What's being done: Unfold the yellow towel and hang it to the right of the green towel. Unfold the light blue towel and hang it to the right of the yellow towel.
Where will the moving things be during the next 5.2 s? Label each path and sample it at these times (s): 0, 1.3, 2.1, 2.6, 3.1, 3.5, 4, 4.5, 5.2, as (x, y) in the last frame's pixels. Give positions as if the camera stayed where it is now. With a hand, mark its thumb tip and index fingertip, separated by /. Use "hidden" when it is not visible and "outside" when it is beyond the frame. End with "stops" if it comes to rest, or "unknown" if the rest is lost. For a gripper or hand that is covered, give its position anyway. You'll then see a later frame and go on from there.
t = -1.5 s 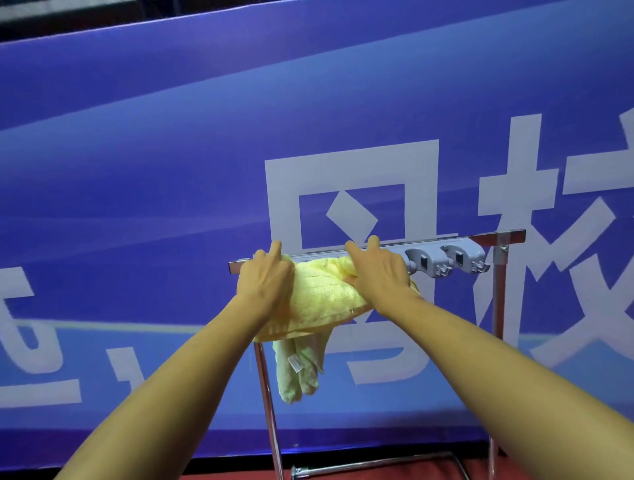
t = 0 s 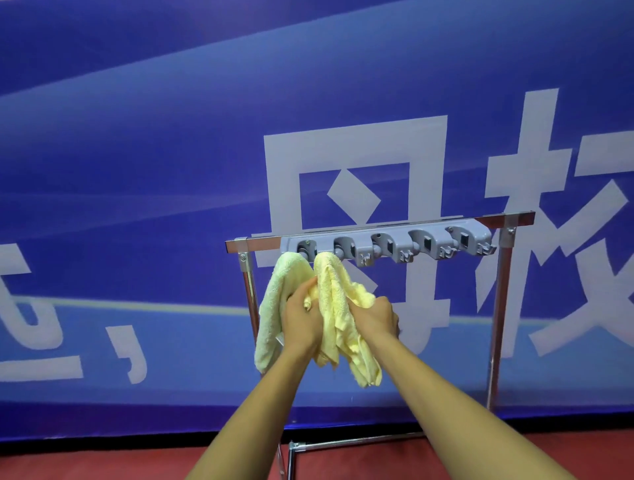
yellow towel: (342, 312) (340, 314) (326, 291) stops
left hand: (322, 297)/(324, 278) (331, 300)/(334, 278) (424, 376)/(407, 354) (420, 441)/(412, 423) outside outside outside outside outside
right hand: (341, 294)/(366, 309) (339, 290)/(380, 274) (436, 386)/(474, 364) (422, 450)/(454, 436) outside outside outside outside outside

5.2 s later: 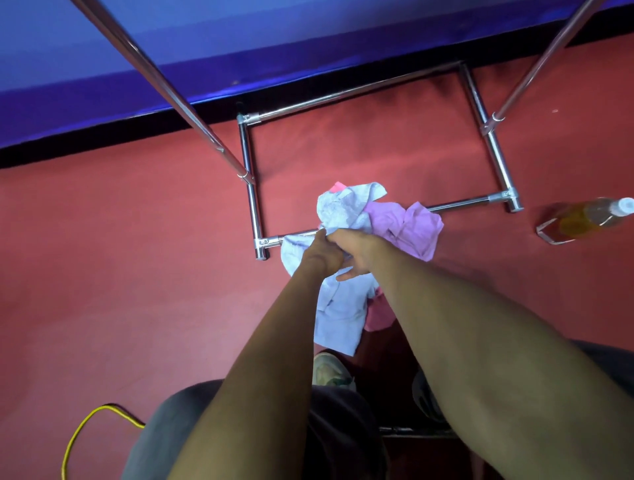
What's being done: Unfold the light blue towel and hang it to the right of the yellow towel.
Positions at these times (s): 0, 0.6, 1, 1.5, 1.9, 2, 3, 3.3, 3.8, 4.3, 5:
light blue towel: (342, 218) (341, 242) (353, 281) hidden hidden hidden hidden hidden hidden hidden hidden
left hand: (339, 252)/(327, 228) (322, 230)/(312, 226) (330, 163)/(326, 153) unknown
right hand: (323, 240)/(322, 252) (309, 217)/(314, 223) (289, 137)/(303, 144) unknown

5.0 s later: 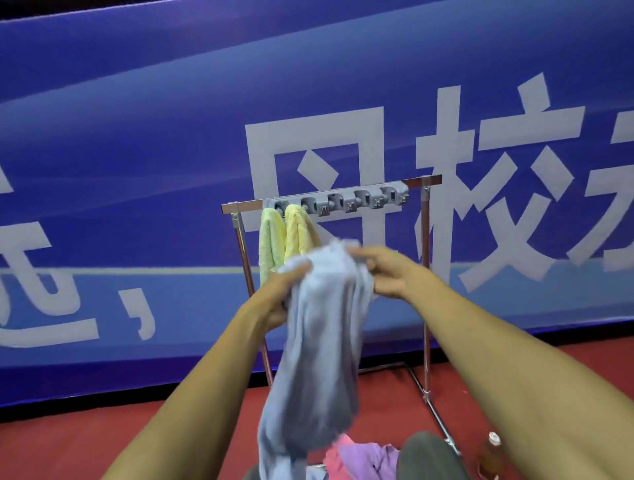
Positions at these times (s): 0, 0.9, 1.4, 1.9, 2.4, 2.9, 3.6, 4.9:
light blue towel: (319, 346) (318, 313) (328, 336) (322, 335) (336, 321) (345, 337) (347, 320) (347, 337)
left hand: (315, 263)/(323, 269) (308, 249)/(320, 261) (289, 249)/(299, 257) (294, 250)/(294, 264) (268, 255)/(277, 257) (284, 263)/(268, 272) (251, 268)/(271, 245) (258, 264)/(259, 269)
right hand: (338, 254)/(331, 263) (369, 229)/(343, 248) (346, 258)/(338, 263) (365, 271)/(369, 273) (389, 240)/(401, 254) (400, 242)/(406, 247) (414, 245)/(424, 224) (435, 264)/(424, 266)

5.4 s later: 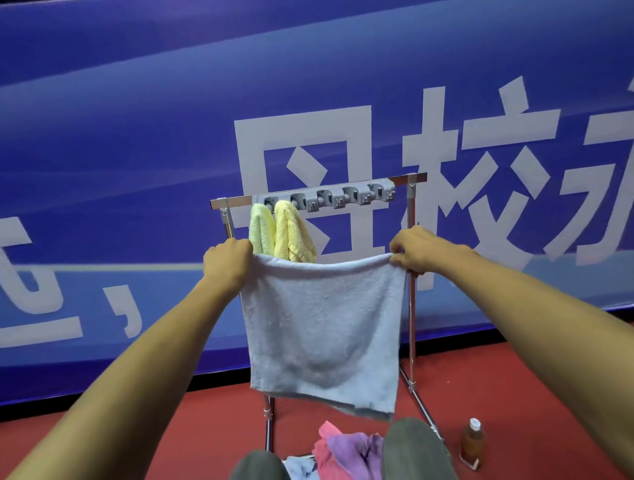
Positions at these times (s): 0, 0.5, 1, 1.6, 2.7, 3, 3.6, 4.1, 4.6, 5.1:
light blue towel: (325, 332) (332, 321) (336, 295) (344, 346) (371, 286) (364, 327) (351, 335) (347, 300) (347, 352) (350, 344)
left hand: (237, 263)/(240, 266) (241, 260)/(243, 261) (254, 251)/(264, 251) (284, 317)/(294, 303) (292, 260)/(305, 241) (283, 266)/(291, 261) (312, 293)/(316, 265) (293, 286)/(299, 287) (317, 316)/(323, 285) (271, 299)/(276, 300)
right hand: (395, 258)/(401, 265) (416, 247)/(403, 240) (403, 248)/(394, 251) (399, 293)/(397, 282) (416, 244)/(418, 249) (409, 226)/(401, 242) (387, 259)/(394, 247) (384, 269)/(379, 280) (381, 299)/(379, 298) (413, 278)/(406, 269)

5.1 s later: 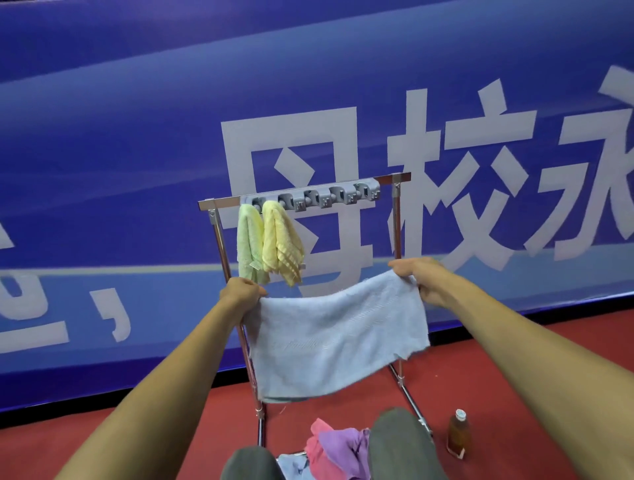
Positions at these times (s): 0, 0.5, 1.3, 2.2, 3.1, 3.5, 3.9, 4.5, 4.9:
light blue towel: (337, 338) (349, 294) (326, 253) (309, 214) (306, 224) (305, 237) (306, 240) (308, 241) (306, 237)
left hand: (259, 297)/(264, 298) (274, 286)/(276, 278) (265, 218)/(266, 219) (274, 195)/(272, 188) (288, 204)/(288, 203) (291, 224)/(288, 228) (298, 229)/(299, 228) (302, 270)/(306, 271) (303, 268)/(302, 274)
right hand: (396, 274)/(390, 264) (404, 244)/(406, 233) (384, 226)/(385, 219) (331, 183)/(343, 186) (322, 203)/(316, 205) (314, 221)/(320, 227) (309, 225)/(314, 235) (324, 257)/(329, 261) (325, 257)/(338, 257)

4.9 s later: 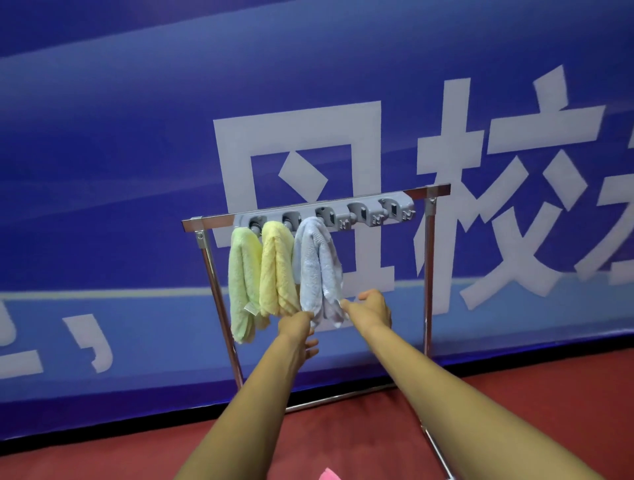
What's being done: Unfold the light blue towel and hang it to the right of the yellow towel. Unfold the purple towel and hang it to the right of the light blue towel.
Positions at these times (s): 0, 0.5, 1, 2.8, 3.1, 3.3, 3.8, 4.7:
left hand: (314, 315)/(312, 321) (324, 376)/(321, 384) (333, 452)/(332, 465) outside outside outside (346, 441)/(337, 449) (336, 306)/(354, 299)
right hand: (343, 300)/(360, 297) (339, 374)/(358, 367) (330, 454)/(350, 443) unknown

